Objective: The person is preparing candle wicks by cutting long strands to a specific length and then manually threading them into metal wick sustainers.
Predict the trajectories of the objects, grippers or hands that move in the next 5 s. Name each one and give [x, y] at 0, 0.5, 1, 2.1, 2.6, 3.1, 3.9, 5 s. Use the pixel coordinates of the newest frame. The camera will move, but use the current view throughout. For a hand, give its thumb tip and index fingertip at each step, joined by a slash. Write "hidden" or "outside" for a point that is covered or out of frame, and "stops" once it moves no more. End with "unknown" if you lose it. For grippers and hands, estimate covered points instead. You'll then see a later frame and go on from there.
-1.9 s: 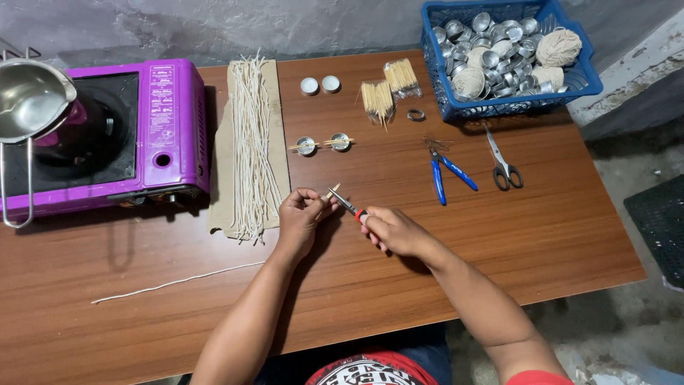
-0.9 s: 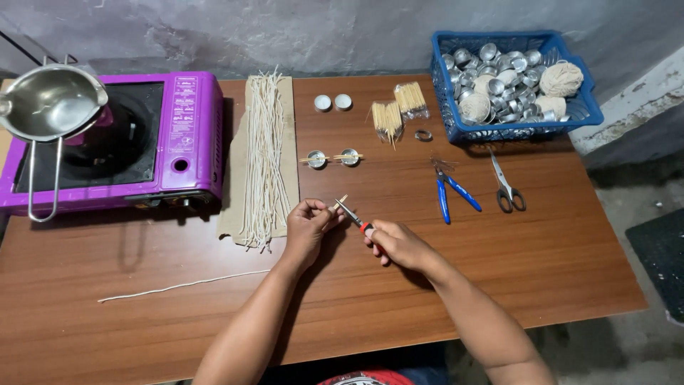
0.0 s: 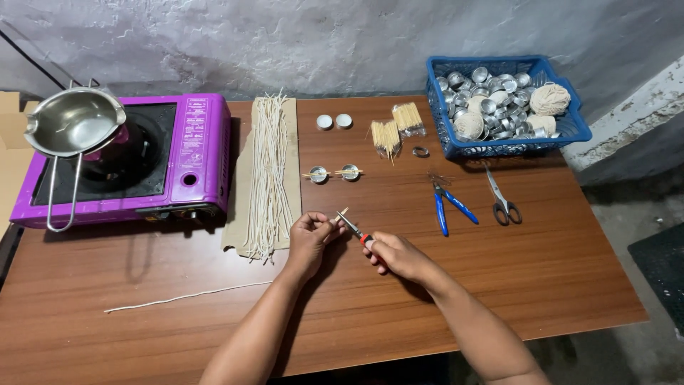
red and black needle-nose pliers: [364, 238] [365, 238] [366, 241] [411, 199] stops
bound pair of wooden toothpicks: [338, 217] [339, 218] [341, 219] [344, 216] [346, 219] [354, 224] [356, 232] [354, 238]
left hand: [338, 221]/[329, 218] [340, 221]/[330, 219] [341, 223]/[332, 219] [344, 223]/[338, 217] [346, 225]/[340, 219] [350, 230]/[346, 225] [324, 234]/[322, 227] [308, 258]/[301, 259]
right hand: [367, 246]/[366, 255] [371, 245]/[369, 256] [372, 248]/[372, 261] [404, 215]/[418, 208] [404, 217]/[419, 206] [364, 224]/[362, 215] [368, 232]/[362, 226] [364, 242]/[361, 238]

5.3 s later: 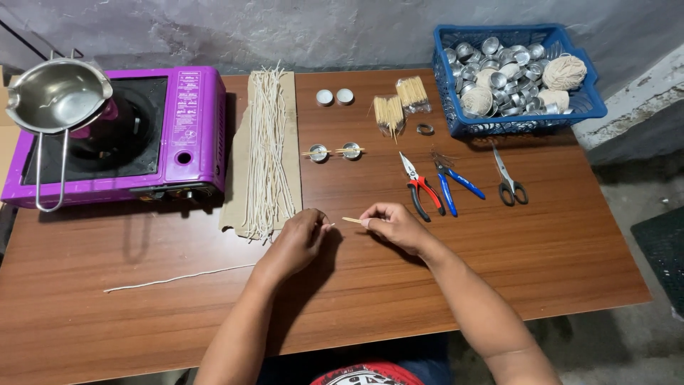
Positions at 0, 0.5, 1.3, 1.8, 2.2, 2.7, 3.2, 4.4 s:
short white wick piece: [331, 225] [337, 211] [343, 210] [343, 209] [342, 208] [342, 208] [341, 209] [347, 214]
left hand: [328, 227]/[324, 227] [333, 213]/[338, 212] [340, 214]/[344, 210] [340, 212]/[344, 207] [340, 212]/[342, 206] [340, 211]/[341, 205] [339, 211]/[341, 206] [342, 216]/[346, 210]

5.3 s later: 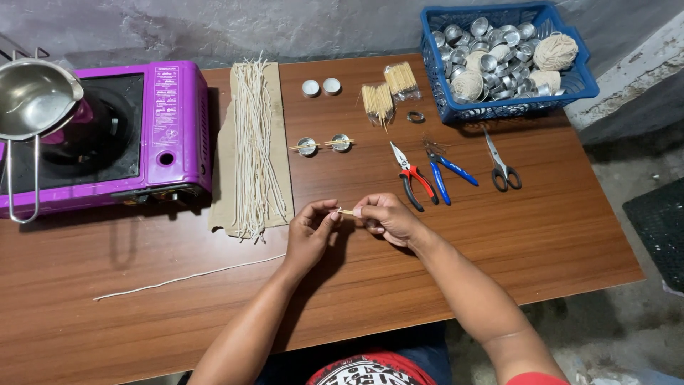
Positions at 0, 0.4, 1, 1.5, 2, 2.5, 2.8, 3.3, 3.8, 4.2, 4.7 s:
bound pair of wooden toothpicks: [347, 212] [348, 215] [350, 219] [346, 222] [348, 217] [346, 219] [346, 219] [347, 218] [347, 222] stops
short white wick piece: [339, 210] [340, 213] [342, 217] [341, 221] [343, 216] [342, 219] [343, 220] stops
left hand: [335, 213]/[333, 200] [337, 216]/[331, 202] [337, 217]/[326, 206] [337, 221]/[326, 211] [342, 220]/[331, 203] [341, 222]/[330, 208] [343, 225]/[330, 209] [343, 224]/[330, 206] [342, 227]/[331, 209] [345, 232]/[330, 216] [343, 231]/[333, 216]
right hand: [355, 214]/[355, 213] [356, 217]/[353, 213] [357, 222]/[353, 219] [354, 226]/[353, 223] [354, 221]/[355, 219] [355, 223]/[354, 220] [354, 224]/[354, 221] [354, 222]/[353, 220] [353, 227]/[354, 224] stops

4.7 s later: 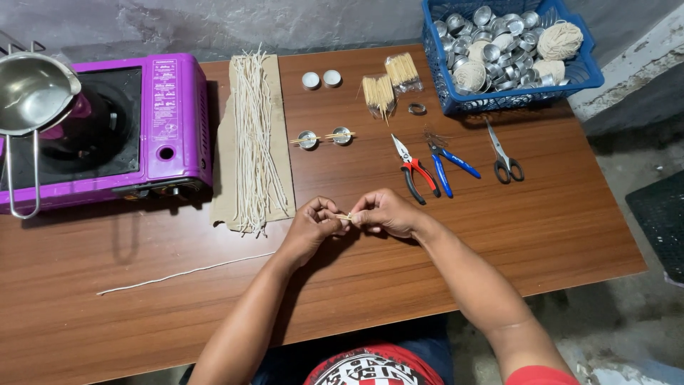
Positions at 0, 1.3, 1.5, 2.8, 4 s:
left hand: [345, 224]/[335, 210] [341, 211]/[340, 205] [339, 209]/[337, 203] [336, 213]/[338, 209] [345, 218]/[344, 216]
right hand: [352, 224]/[354, 218] [349, 222]/[343, 215] [346, 220]/[341, 211] [350, 212]/[347, 215] [347, 211]/[344, 211]

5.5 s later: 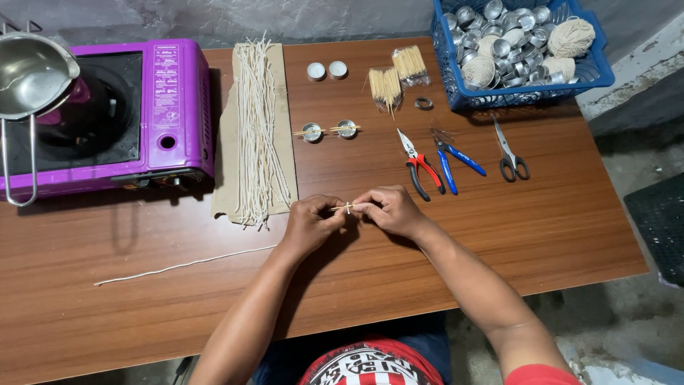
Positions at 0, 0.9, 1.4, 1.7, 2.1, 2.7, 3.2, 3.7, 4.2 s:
left hand: [349, 212]/[347, 207] [343, 207]/[345, 202] [346, 208]/[350, 202] [345, 209]/[347, 204] [343, 208]/[345, 202] [343, 209]/[345, 206] [340, 210]/[342, 193] stops
right hand: [355, 205]/[353, 205] [353, 206]/[351, 202] [354, 208]/[352, 204] [354, 208]/[351, 204] [356, 206]/[352, 202] [361, 207]/[359, 206] [366, 202]/[364, 205] stops

